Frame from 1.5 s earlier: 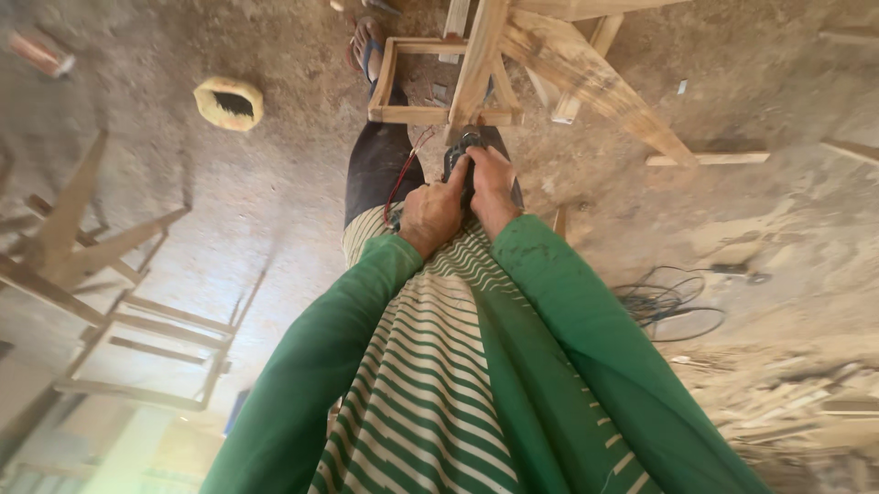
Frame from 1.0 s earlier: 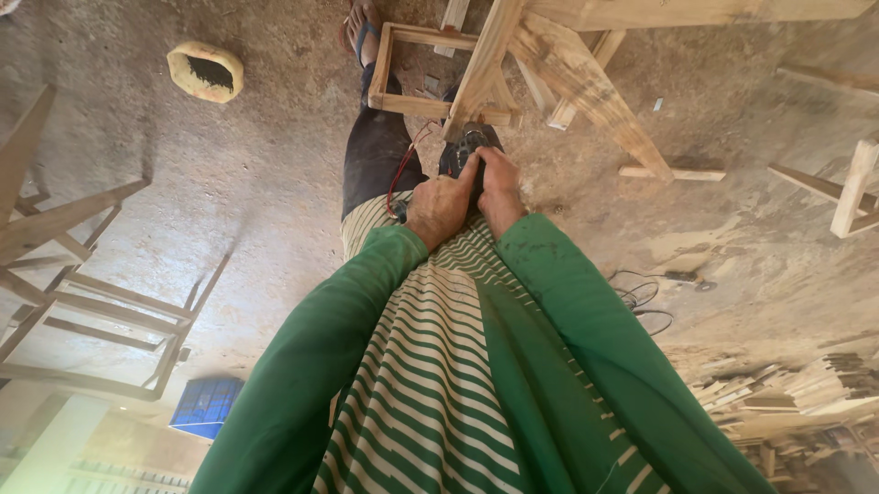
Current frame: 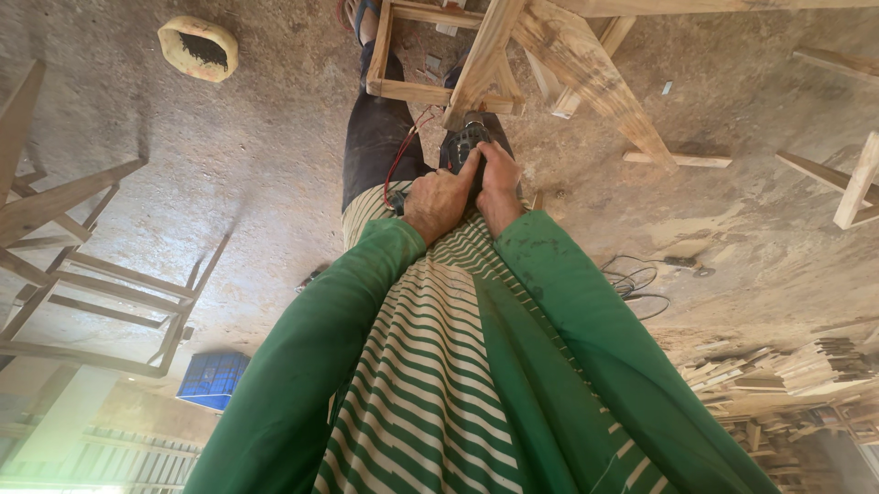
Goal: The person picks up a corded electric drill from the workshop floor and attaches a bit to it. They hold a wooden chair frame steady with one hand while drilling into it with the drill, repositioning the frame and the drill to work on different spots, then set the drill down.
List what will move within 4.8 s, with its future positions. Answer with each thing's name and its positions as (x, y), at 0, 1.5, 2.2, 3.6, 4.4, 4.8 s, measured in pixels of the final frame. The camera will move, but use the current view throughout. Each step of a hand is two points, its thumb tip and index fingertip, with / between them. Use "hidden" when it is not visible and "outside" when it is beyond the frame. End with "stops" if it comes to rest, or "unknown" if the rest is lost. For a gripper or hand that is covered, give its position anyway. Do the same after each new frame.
black corded electric drill: (464, 154) (463, 172) (459, 172) (463, 158) (466, 151) (465, 149)
left hand: (458, 185)/(473, 146) (451, 206)/(470, 172) (442, 207)/(465, 171) (459, 192)/(469, 149) (459, 187)/(472, 150) (460, 185)/(476, 149)
right hand: (484, 138)/(481, 135) (478, 164)/(462, 166) (472, 163)/(463, 162) (479, 137)/(473, 140) (486, 143)/(477, 145) (487, 146)/(479, 146)

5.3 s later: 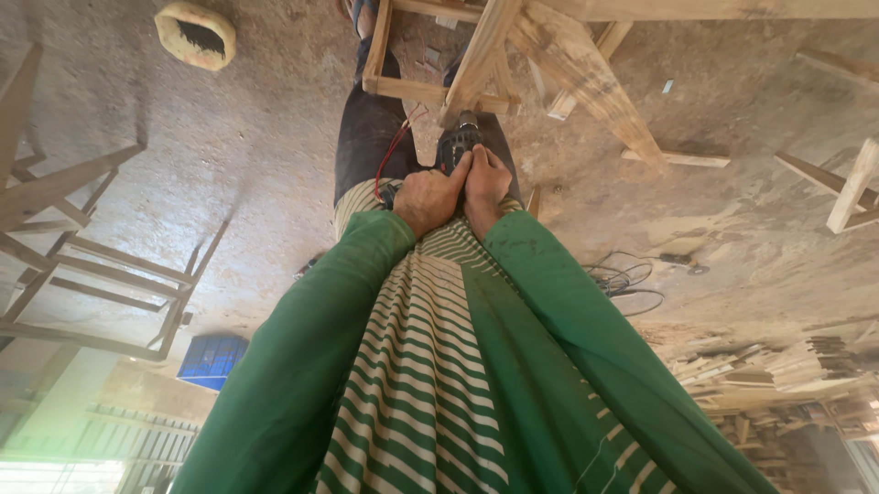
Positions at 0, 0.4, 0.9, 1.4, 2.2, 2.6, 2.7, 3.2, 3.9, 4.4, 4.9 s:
black corded electric drill: (460, 151) (461, 152) (461, 165) (443, 182) (424, 180) (423, 180) (424, 180) (428, 177) (443, 158) stops
left hand: (452, 186)/(468, 151) (451, 185)/(466, 151) (443, 199)/(462, 157) (417, 216)/(435, 179) (389, 212)/(407, 174) (389, 212)/(406, 173) (389, 213)/(406, 173) (399, 205)/(413, 167) (429, 187)/(433, 154) stops
right hand: (479, 146)/(475, 146) (479, 144)/(474, 144) (472, 148)/(462, 147) (448, 135)/(438, 141) (430, 136)/(418, 140) (430, 136)/(418, 140) (431, 135)/(419, 139) (443, 137)/(428, 145) (454, 146)/(454, 144) (457, 142)/(462, 139) (457, 145)/(468, 143)

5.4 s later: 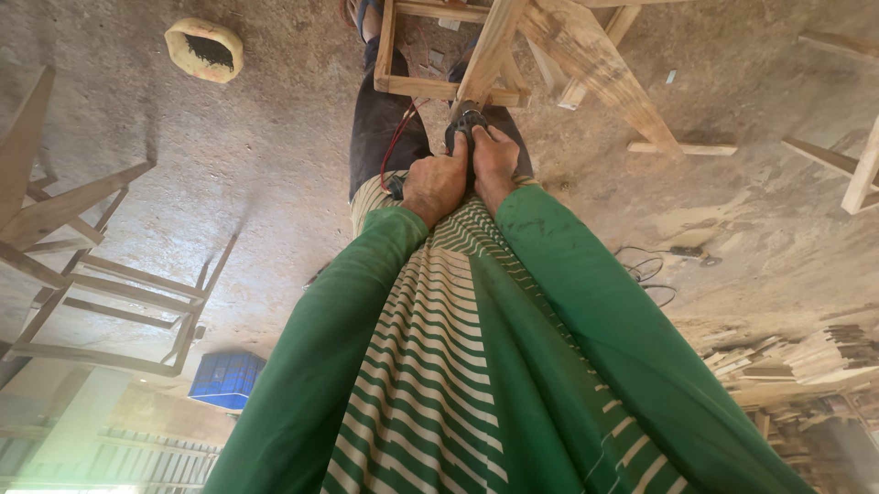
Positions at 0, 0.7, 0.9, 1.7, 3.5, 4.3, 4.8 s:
black corded electric drill: (463, 136) (458, 146) (444, 192) (407, 213) (253, 119) (268, 117) (309, 191)
left hand: (456, 166)/(456, 132) (443, 173)/(450, 134) (412, 215)/(429, 175) (393, 252)/(378, 221) (255, 127)/(260, 125) (277, 131)/(277, 129) (300, 224)/(292, 190)
right hand: (476, 125)/(481, 123) (469, 125)/(469, 128) (459, 170)/(450, 166) (435, 166)/(425, 171) unknown

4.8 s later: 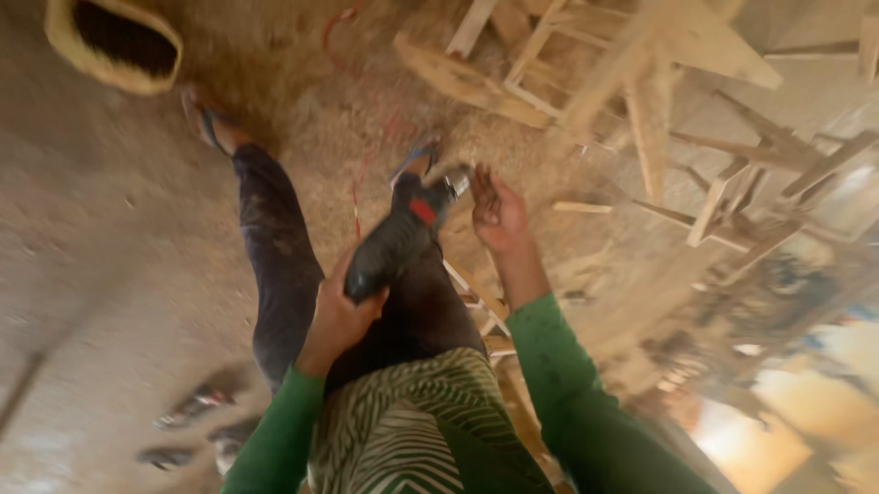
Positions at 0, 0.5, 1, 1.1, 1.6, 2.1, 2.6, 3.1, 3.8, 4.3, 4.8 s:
black corded electric drill: (400, 237) (554, 344) (617, 342) (611, 325) (570, 228) (581, 205) (591, 203) (594, 200) (590, 201) (586, 196) (584, 196)
left hand: (383, 287)/(366, 239) (529, 397)/(528, 348) (573, 385)/(619, 331) (567, 365)/(614, 308) (530, 274)/(568, 210) (560, 250)/(588, 188) (571, 247)/(605, 184) (577, 239)/(605, 177) (599, 240)/(614, 176) (593, 234)/(612, 172) (580, 233)/(596, 172)
right hand: (495, 175)/(484, 168) (607, 264)/(600, 261) (576, 231)/(571, 231) (564, 219)/(559, 220) (527, 163)/(520, 153) (515, 149)/(507, 146) (518, 148)/(510, 142) (512, 146)/(498, 143) (585, 173)/(568, 172) (584, 169)/(562, 168) (594, 169)/(570, 167)

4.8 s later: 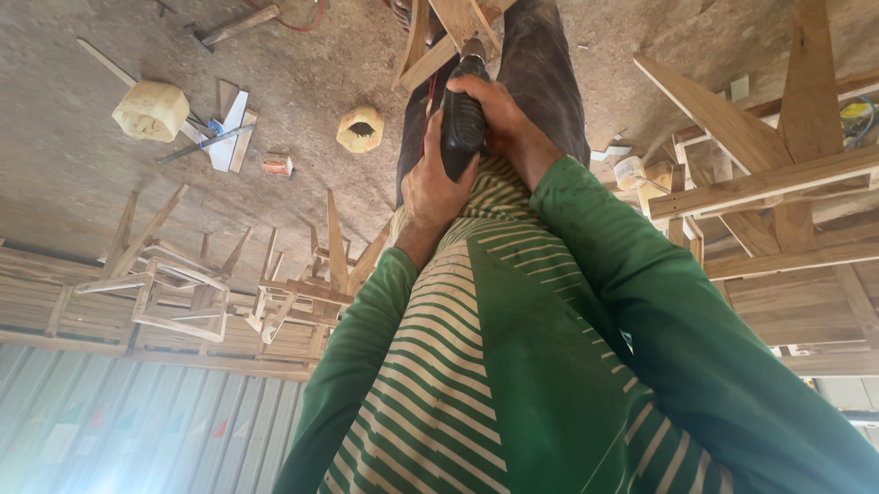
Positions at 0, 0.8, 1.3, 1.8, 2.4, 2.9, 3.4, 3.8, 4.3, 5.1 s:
black corded electric drill: (463, 117) (451, 122) (454, 117) (452, 119) (455, 120) (453, 131) (457, 137) (450, 154) (448, 170) (447, 176)
left hand: (476, 158)/(432, 109) (466, 160)/(426, 113) (466, 158)/(424, 109) (466, 163)/(426, 111) (464, 165)/(429, 111) (443, 184)/(431, 129) (427, 169)/(438, 133) (430, 208)/(419, 152) (429, 225)/(412, 172) (430, 233)/(411, 179)
right hand: (454, 82)/(438, 98) (439, 86)/(435, 98) (443, 83)/(434, 96) (447, 82)/(436, 95) (444, 85)/(435, 96) (445, 100)/(443, 99) (466, 95)/(463, 89) (496, 72)/(489, 98) (506, 56)/(496, 74) (491, 74)/(485, 89)

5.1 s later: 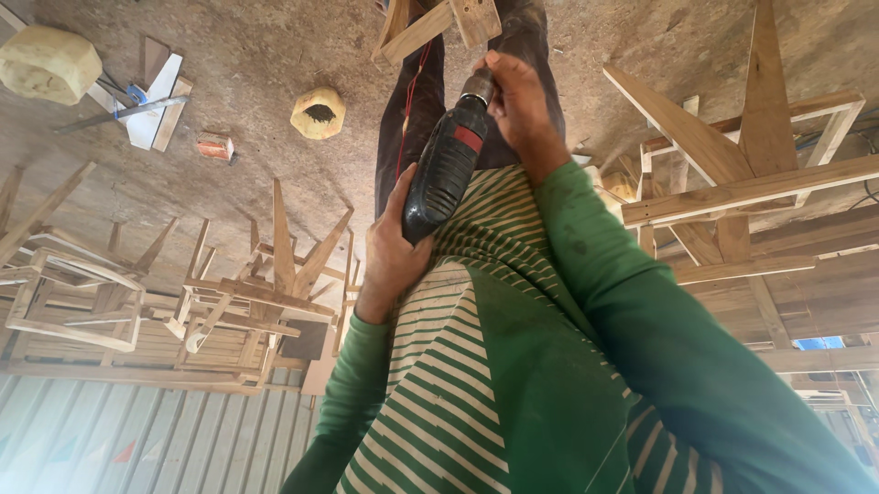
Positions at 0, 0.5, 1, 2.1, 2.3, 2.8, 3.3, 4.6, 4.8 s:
black corded electric drill: (449, 162) (440, 162) (450, 102) (416, 115) (428, 140) (439, 238) (481, 330) hidden hidden
left hand: (424, 227)/(408, 162) (419, 231)/(400, 165) (441, 159)/(419, 98) (417, 176)/(385, 123) (426, 190)/(384, 140) (416, 214)/(409, 181) (420, 346)/(417, 310) (475, 240)/(469, 219) (383, 261)/(369, 241)
right hand: (492, 56)/(484, 72) (566, 43)/(549, 57) (465, 27)/(450, 38) (414, 61)/(410, 66) (421, 100)/(420, 84) (431, 258)/(436, 249) (451, 323)/(463, 317) unknown

